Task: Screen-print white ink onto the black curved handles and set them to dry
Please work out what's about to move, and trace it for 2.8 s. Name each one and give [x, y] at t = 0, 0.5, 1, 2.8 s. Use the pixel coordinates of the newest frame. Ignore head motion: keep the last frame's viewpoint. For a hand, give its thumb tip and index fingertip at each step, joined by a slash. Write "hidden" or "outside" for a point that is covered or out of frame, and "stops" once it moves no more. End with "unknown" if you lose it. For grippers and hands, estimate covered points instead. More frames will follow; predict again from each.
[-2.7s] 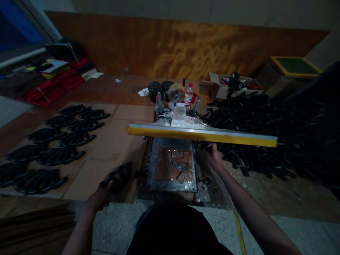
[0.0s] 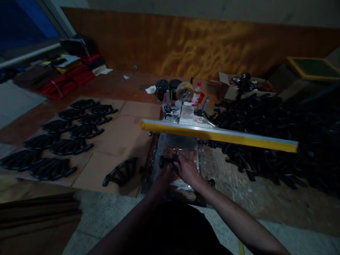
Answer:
bunch of black curved handles: [121, 173] [114, 175] [115, 166] [122, 100]
left hand: [171, 164]/[172, 166] [114, 182]/[119, 187] unknown
right hand: [175, 163]/[175, 162] [131, 172]/[135, 169] [132, 171]/[134, 168] unknown

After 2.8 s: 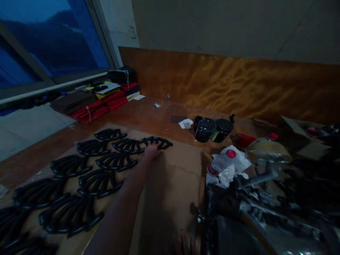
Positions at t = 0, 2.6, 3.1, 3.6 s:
aluminium printing screen with yellow edge: [276, 223] [276, 223] [318, 254] outside
bunch of black curved handles: [157, 143] [168, 160] stops
left hand: [163, 151]/[160, 145] outside outside outside

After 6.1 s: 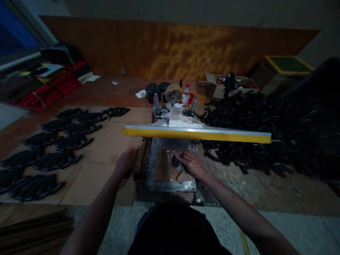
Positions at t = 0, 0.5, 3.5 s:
aluminium printing screen with yellow edge: [189, 129] [180, 161] [180, 161]
left hand: [137, 149]/[139, 154] [149, 154]/[154, 152] [149, 160]/[155, 158]
right hand: [185, 161]/[178, 157] [204, 141]/[201, 144] [195, 150]/[200, 145]

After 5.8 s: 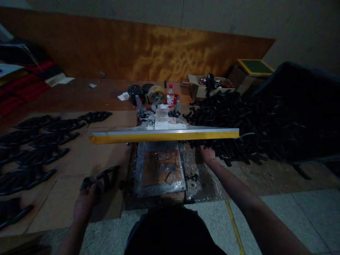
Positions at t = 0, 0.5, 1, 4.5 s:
aluminium printing screen with yellow edge: [164, 130] [164, 130] [166, 161] [171, 159]
right hand: [203, 150]/[201, 150] [176, 158]/[175, 156] [185, 148]/[184, 150] [194, 138]/[190, 135]

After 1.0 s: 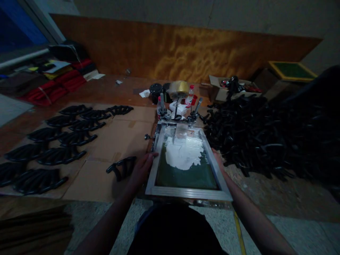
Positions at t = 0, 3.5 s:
right hand: [201, 150]/[200, 151] [212, 141]/[207, 137]

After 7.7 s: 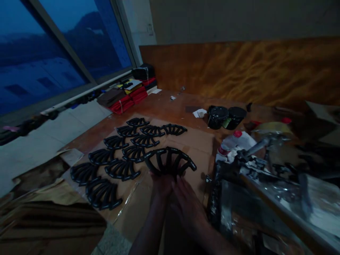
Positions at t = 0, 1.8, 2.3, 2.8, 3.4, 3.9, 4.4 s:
aluminium printing screen with yellow edge: [303, 212] [303, 212] [303, 212] [292, 235] outside [264, 247] [266, 250]
bunch of black curved handles: [170, 161] [170, 145] stops
small ink-covered squeegee: [321, 195] [321, 195] [321, 195] [321, 195] [321, 195] outside outside

